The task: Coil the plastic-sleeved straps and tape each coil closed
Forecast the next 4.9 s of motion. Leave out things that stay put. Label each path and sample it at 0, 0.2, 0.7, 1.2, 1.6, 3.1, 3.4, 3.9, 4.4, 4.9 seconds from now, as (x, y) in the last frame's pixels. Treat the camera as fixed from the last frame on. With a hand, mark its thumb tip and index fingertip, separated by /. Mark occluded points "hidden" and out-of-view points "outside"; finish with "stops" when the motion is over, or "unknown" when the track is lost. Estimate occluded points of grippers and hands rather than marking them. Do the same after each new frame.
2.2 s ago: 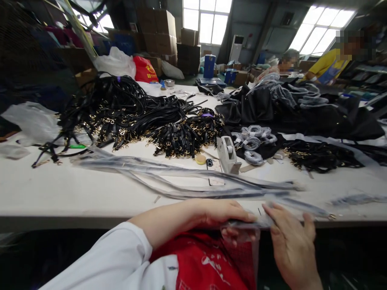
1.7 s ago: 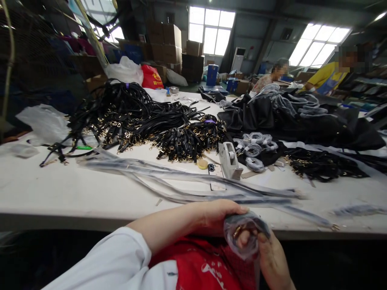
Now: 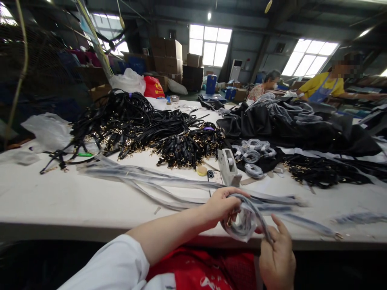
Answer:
plastic-sleeved black strap: (243, 219) (245, 219) (240, 212) (240, 218) (242, 233) (208, 259) (211, 262) (211, 262) (213, 263) (220, 277)
white paper strip: hidden hidden hidden hidden hidden (249, 227) (234, 248) (228, 266) (219, 256) (227, 258)
left hand: (242, 205)/(250, 198) (239, 201)/(246, 194) (238, 202)/(245, 196) (235, 202)/(246, 198) (238, 211)/(246, 213) (215, 235)/(218, 244) (219, 237)/(222, 246) (217, 237)/(220, 244) (219, 240)/(224, 246) (229, 258)/(224, 268)
right hand: (265, 236)/(261, 223) (248, 233)/(242, 219) (273, 252)/(276, 240) (251, 232)/(243, 218) (245, 236)/(238, 227) (274, 215)/(267, 219) (253, 245)/(248, 244) (242, 278)/(241, 283) (228, 262)/(225, 257) (231, 246)/(230, 255)

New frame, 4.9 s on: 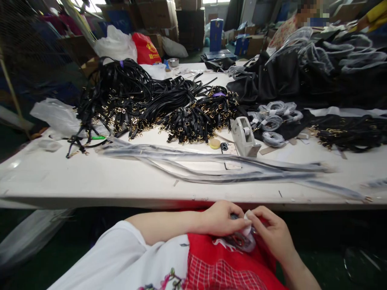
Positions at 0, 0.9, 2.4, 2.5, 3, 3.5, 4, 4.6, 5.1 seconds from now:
plastic-sleeved black strap: (241, 236) (244, 222) (222, 189) (222, 190) (234, 187) (245, 181) (242, 179) (255, 181) (266, 144)
white paper strip: (247, 222) (249, 213) (230, 181) (230, 181) (237, 181) (247, 178) (243, 176) (255, 179) (268, 141)
piece of clear tape: hidden hidden hidden hidden (259, 157) (249, 183) (246, 178) hidden hidden
left hand: (250, 223)/(245, 229) (248, 218)/(242, 207) (225, 185)/(235, 181) (224, 186)/(234, 181) (234, 187)/(241, 180) (245, 181)/(250, 171) (246, 177)/(247, 173) (247, 183)/(255, 179) (241, 201)/(250, 186)
right hand: (251, 212)/(249, 219) (251, 213)/(243, 214) (256, 135)/(256, 142) (251, 135)/(253, 143) (259, 154)/(259, 162) (251, 186)/(246, 192) (245, 184)/(242, 193) (242, 183)/(243, 187) (263, 153)/(269, 142)

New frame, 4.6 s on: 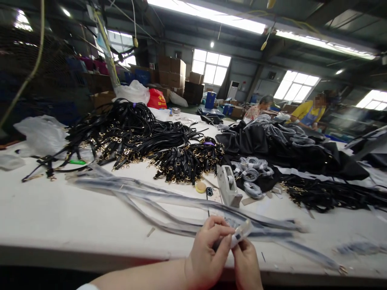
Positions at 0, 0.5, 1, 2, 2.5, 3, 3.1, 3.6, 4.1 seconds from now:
plastic-sleeved black strap: (236, 235) (244, 200) (276, 201) stops
plastic-sleeved black strap: hidden hidden (194, 231) (251, 252) (265, 278) (250, 274) (253, 274) stops
white paper strip: (238, 234) (247, 195) hidden hidden hidden hidden hidden hidden hidden
left hand: (230, 238)/(237, 234) (224, 261)/(233, 241) (195, 237)/(193, 232) (242, 206)/(244, 221) outside (241, 230)/(250, 241) (244, 235)/(253, 247) (261, 281)/(266, 281) (241, 232)/(238, 246)
right hand: (226, 238)/(227, 244) (244, 206)/(248, 196) unknown

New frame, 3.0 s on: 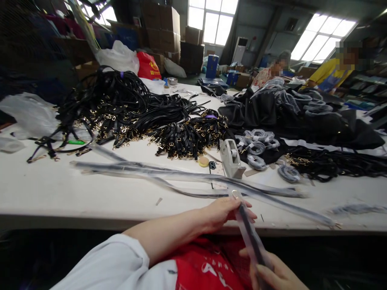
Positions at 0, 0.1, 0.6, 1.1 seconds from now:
left hand: (243, 199)/(251, 207) (246, 204)/(254, 213) (260, 239)/(263, 239) (243, 201)/(239, 212)

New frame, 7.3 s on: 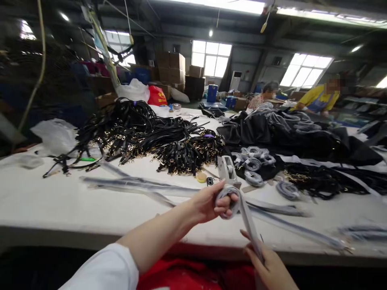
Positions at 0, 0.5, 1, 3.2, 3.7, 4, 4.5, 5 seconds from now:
plastic-sleeved black strap: (231, 202) (240, 209) (232, 239) (243, 225) (220, 286) (207, 271) (198, 257) (201, 264)
white paper strip: hidden hidden hidden hidden hidden hidden (261, 191) (247, 200)
left hand: (224, 179)/(237, 199) (251, 233)/(240, 221) (239, 264)/(221, 243) (227, 209)/(234, 211) (234, 270)/(236, 255) (221, 258)/(214, 261) (208, 238)/(199, 246) (219, 242)/(208, 253)

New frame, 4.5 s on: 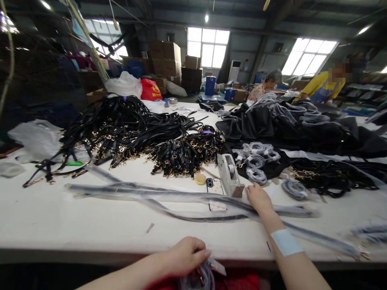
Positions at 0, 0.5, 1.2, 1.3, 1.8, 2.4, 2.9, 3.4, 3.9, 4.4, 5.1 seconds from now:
plastic-sleeved black strap: (198, 276) (202, 289) outside outside outside outside outside outside outside outside outside
white paper strip: (266, 192) (252, 203) (227, 225) (227, 226) (237, 219) (237, 219) (239, 220) (238, 231) (264, 217) (242, 287) outside
brown cardboard strip: hidden hidden (228, 221) (228, 222) (237, 217) (237, 217) (240, 217) (242, 218) (241, 223) stops
left hand: (210, 253)/(199, 262) (222, 262)/(210, 271) (219, 268)/(207, 280) (218, 268)/(206, 280) (216, 266)/(207, 277) (217, 264)/(209, 277) (216, 264)/(208, 277) (218, 266)/(210, 278) (218, 266)/(209, 277) (220, 265)/(209, 274) (220, 266)/(213, 278)

